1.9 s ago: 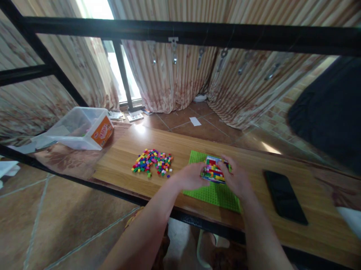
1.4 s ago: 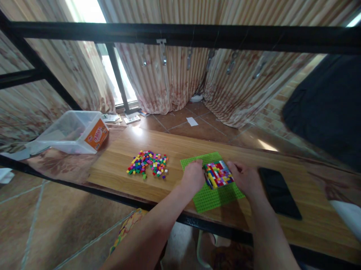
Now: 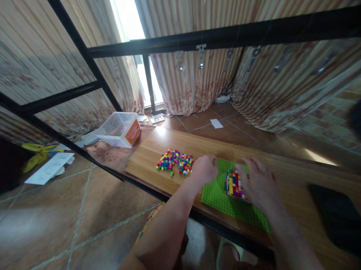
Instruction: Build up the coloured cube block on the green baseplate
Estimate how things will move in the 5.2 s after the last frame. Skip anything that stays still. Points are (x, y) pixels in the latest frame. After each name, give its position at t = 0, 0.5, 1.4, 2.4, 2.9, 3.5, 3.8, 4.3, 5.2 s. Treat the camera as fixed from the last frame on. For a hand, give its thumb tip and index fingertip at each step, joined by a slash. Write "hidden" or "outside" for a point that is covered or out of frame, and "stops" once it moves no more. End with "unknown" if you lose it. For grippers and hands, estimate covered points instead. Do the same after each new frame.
small blue brick: hidden hidden hidden hidden (185, 156) (238, 162) (234, 164) stops
left hand: (214, 162)/(218, 164) (175, 156)/(178, 155) (165, 166)/(168, 164) (171, 162)/(171, 162) (187, 157)/(189, 153) (226, 165)/(231, 164) (225, 165)/(231, 165) (227, 162)/(227, 171) (227, 164)/(230, 170)
right hand: (236, 166)/(240, 160) (224, 168)/(229, 163) (224, 167)/(228, 169) (224, 167)/(228, 171) (240, 159)/(228, 163) (245, 161)/(237, 159) (234, 164)/(227, 167) (235, 165)/(229, 168) (234, 168)/(229, 167)

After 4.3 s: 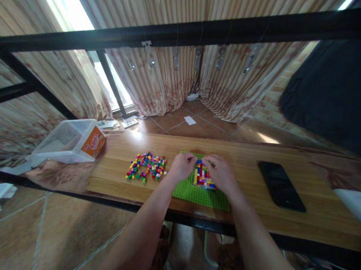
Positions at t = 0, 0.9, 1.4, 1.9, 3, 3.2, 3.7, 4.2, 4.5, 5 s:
small purple brick: hidden hidden hidden hidden hidden hidden hidden (186, 161) (197, 161) (196, 161)
left hand: (196, 158)/(197, 167) (196, 160)/(200, 165) (195, 161)/(199, 164) (167, 160)/(170, 163) (150, 170)/(151, 167) (151, 170)/(151, 168) (155, 168)/(152, 169) (184, 162)/(183, 163) (194, 164)/(194, 163) (187, 163)/(191, 158)
right hand: (203, 160)/(199, 163) (203, 162)/(199, 163) (202, 187)/(201, 161) (202, 185)/(199, 160) (199, 183)/(198, 159) (199, 183)/(198, 159) (198, 184)/(197, 158) (199, 186)/(199, 158) (202, 163)/(198, 160) (199, 161)/(196, 163)

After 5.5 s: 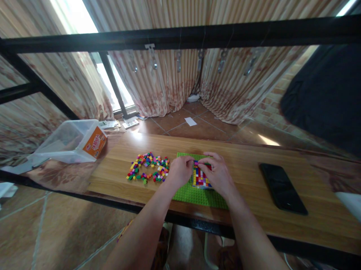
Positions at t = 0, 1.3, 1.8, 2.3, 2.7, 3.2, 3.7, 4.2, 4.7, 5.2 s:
small orange brick: hidden hidden hidden hidden hidden hidden (196, 161) (211, 159) (211, 158) (202, 162)
left hand: (192, 161)/(197, 162) (194, 156)/(195, 167) (200, 160)/(202, 166) (181, 151)/(183, 157) (142, 164)/(142, 162) (159, 154)/(161, 156) (199, 166)/(199, 158) (194, 162)/(195, 159) (187, 164)/(192, 162) (189, 167)/(195, 165)
right hand: (199, 163)/(198, 165) (209, 156)/(204, 157) (206, 161)/(203, 162) (207, 162)/(205, 164) (205, 162)/(203, 162) (208, 158)/(205, 158) (198, 164)/(195, 161) (211, 159)/(210, 155) (211, 161)/(208, 157) (202, 164)/(199, 160)

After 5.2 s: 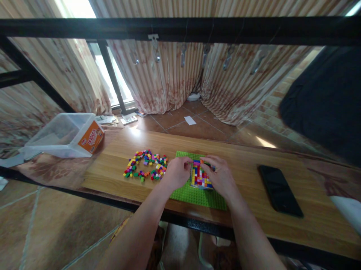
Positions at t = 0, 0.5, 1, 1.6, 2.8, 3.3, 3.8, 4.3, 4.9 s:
small pink brick: hidden hidden hidden hidden hidden hidden hidden (189, 152) (202, 158)
left hand: (188, 166)/(193, 164) (188, 166)/(193, 164) (189, 167)/(194, 165) (190, 169)/(194, 172) (148, 166)/(152, 161) (151, 161)/(155, 158) (151, 160)/(154, 159) (194, 158)/(190, 154) (206, 160)/(204, 165)
right hand: (201, 163)/(198, 159) (204, 165)/(201, 164) (203, 164)/(198, 163) (202, 165)/(197, 164) (208, 165)/(206, 163) (208, 165)/(205, 164) (208, 166)/(205, 165) (203, 160)/(199, 158) (205, 161)/(201, 164)

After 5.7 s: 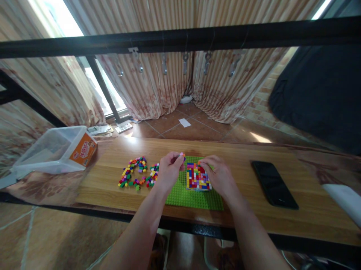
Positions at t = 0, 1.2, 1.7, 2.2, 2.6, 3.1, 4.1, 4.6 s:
small pink brick: (182, 154) (186, 158) (194, 161) (196, 163) (191, 158) (185, 155) (190, 160) (196, 164)
left hand: (186, 156)/(184, 161) (191, 160)/(190, 163) (197, 166)/(196, 167) (199, 165)/(198, 168) (194, 160)/(193, 163) (189, 156)/(187, 160) (192, 161)/(191, 165) (196, 168)/(199, 167)
right hand: (202, 162)/(197, 165) (198, 164)/(194, 168) (198, 163)/(195, 165) (198, 163)/(195, 168) (204, 162)/(201, 165) (198, 166)/(197, 168) (195, 167)/(196, 166) (197, 164)/(195, 165)

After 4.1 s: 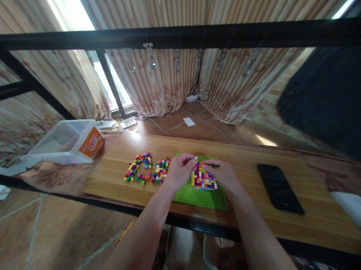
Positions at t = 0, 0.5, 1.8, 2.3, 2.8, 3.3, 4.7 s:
small pink brick: (196, 158) (202, 162) (205, 163) (207, 165) (206, 165) hidden hidden
small green brick: hidden (200, 162) (196, 159) (196, 158) stops
left hand: (198, 160)/(197, 163) (202, 167)/(205, 166) (196, 160)/(195, 159) stops
right hand: (201, 166)/(201, 165) (203, 162)/(200, 164) (207, 162)/(204, 165) (207, 162)/(203, 165) (206, 162)/(203, 165) (209, 160)/(205, 162) (206, 165)/(205, 167)

